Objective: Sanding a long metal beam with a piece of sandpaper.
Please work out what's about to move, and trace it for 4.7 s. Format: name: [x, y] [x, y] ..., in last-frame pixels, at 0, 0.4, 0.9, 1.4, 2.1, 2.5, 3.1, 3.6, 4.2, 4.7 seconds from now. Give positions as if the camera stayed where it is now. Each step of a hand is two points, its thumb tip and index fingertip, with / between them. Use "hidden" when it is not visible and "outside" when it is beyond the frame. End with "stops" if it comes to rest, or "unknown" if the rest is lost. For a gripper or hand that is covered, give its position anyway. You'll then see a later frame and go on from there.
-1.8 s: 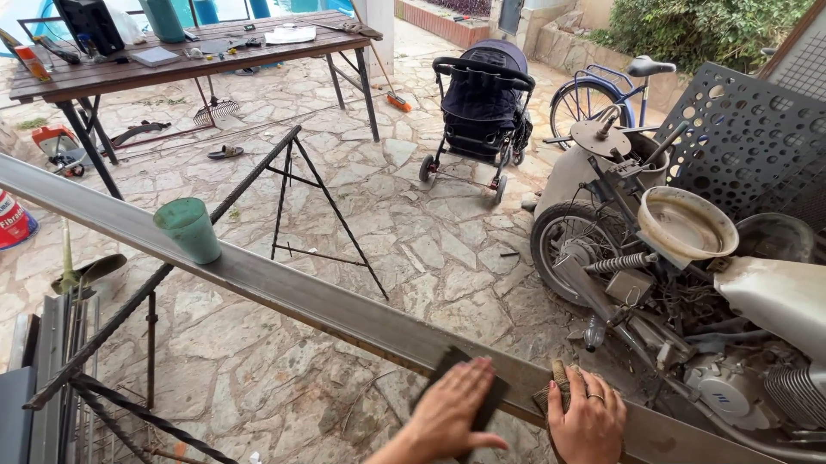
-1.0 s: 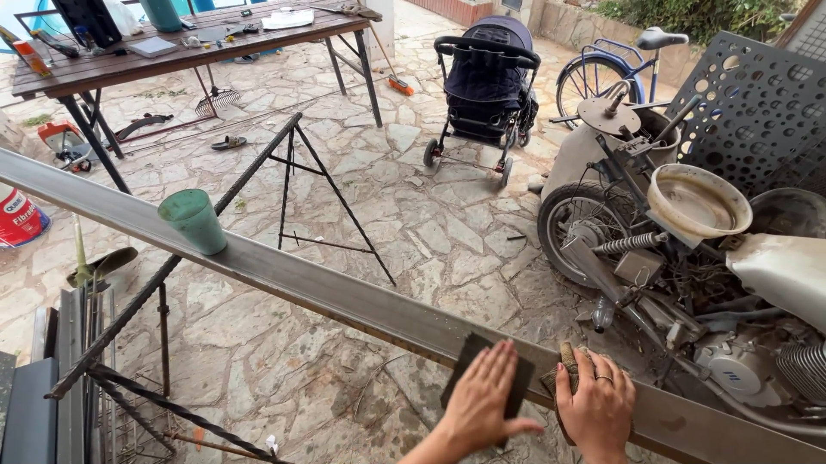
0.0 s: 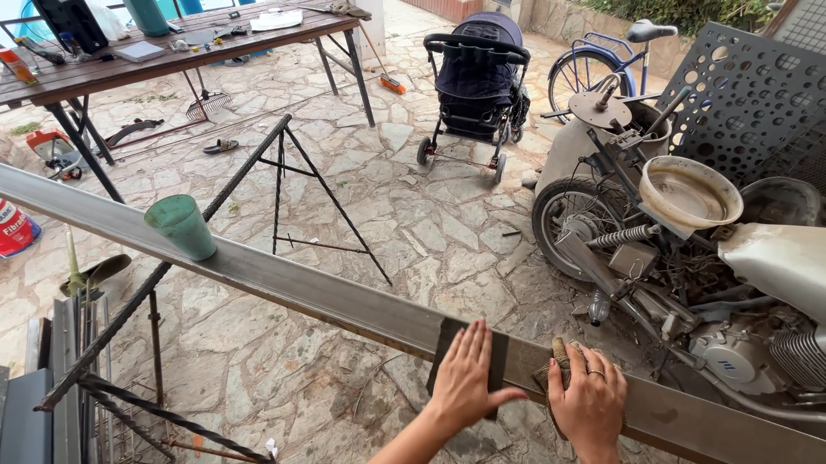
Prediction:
dark sandpaper sheet: [467, 365] [478, 381] [459, 365] [435, 357] [411, 325] [385, 313] [423, 317] [404, 312] [446, 358] [451, 370]
left hand: [527, 396]/[487, 327] [539, 420]/[501, 343] [515, 384]/[477, 325] [490, 364]/[445, 316] [460, 317]/[413, 287] [439, 313]/[399, 280] [477, 316]/[434, 283] [457, 309]/[414, 280] [500, 387]/[470, 323] [500, 414]/[481, 339]

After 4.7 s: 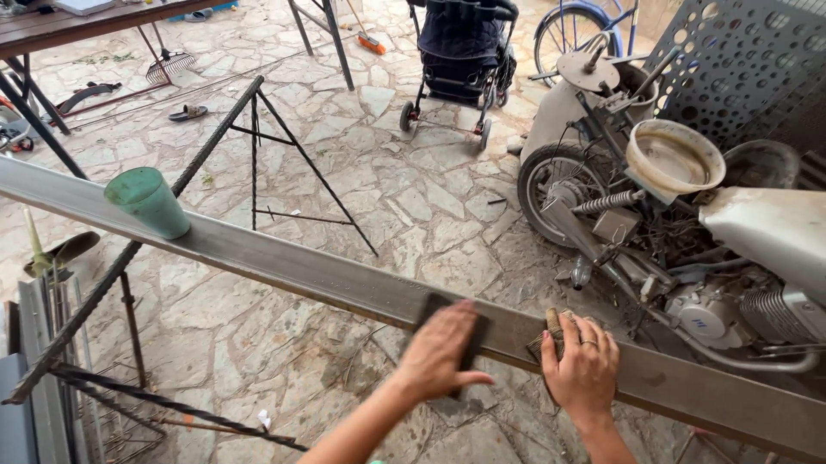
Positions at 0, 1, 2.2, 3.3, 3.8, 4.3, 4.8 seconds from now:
dark sandpaper sheet: [447, 342] [413, 312] [284, 270] [358, 270] [413, 287] [455, 299] [481, 314]
dirty brown rag: [559, 345] [557, 343] [551, 340] [702, 395] [688, 389] stops
left hand: [497, 383]/[476, 309] [471, 322]/[427, 276] [323, 265]/[296, 241] [404, 268]/[364, 241] [464, 275]/[413, 252] [507, 291]/[451, 266] [542, 304]/[482, 273]
right hand: [543, 337]/[561, 317] [543, 336]/[559, 315] [540, 322]/[549, 311] [716, 360]/[734, 365] [705, 362]/[713, 354] [697, 362]/[706, 353] [694, 363]/[699, 350]

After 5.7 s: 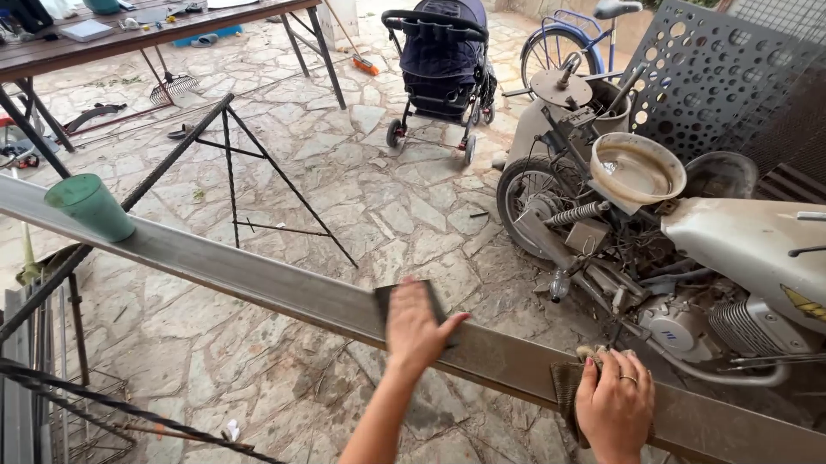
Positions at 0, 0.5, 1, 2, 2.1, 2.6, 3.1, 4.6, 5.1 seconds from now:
dark sandpaper sheet: [413, 316] [455, 331] [473, 363] [417, 347] [395, 318] [430, 319] [464, 348] [394, 339] [318, 306]
dirty brown rag: [585, 391] [583, 390] [584, 388] [584, 384] [582, 380] [580, 374] [578, 380] [582, 380] [581, 370]
left hand: [466, 310]/[418, 279] [515, 340]/[466, 288] [533, 403]/[494, 327] [475, 358]/[430, 304] [448, 311]/[399, 279] [487, 322]/[439, 279] [522, 387]/[486, 311] [445, 342]/[402, 296] [376, 302]/[330, 273]

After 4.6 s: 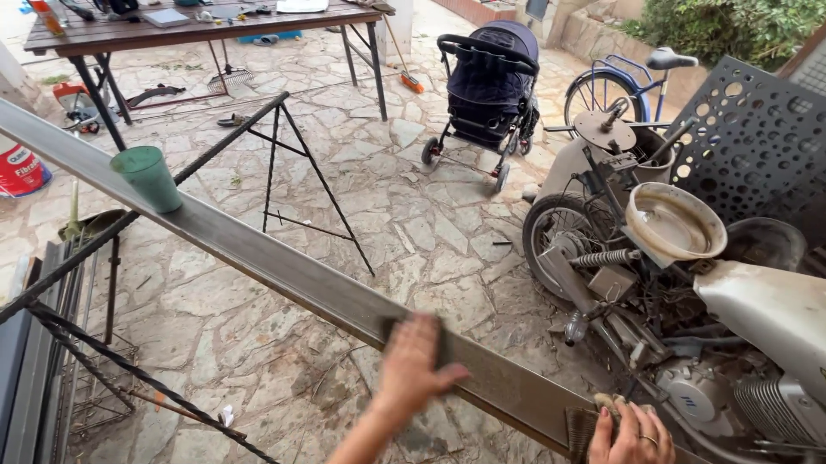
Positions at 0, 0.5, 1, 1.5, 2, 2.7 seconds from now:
dark sandpaper sheet: [414, 352] [343, 306] [327, 294] [294, 279] [311, 281] [455, 374]
dirty brown rag: [599, 429] [597, 418] [596, 410] [610, 433] [604, 439] [600, 438]
left hand: [466, 364]/[428, 311] [400, 312]/[360, 276] [382, 303]/[344, 267] [354, 285]/[312, 256] [368, 308]/[336, 258] [493, 423]/[483, 342]

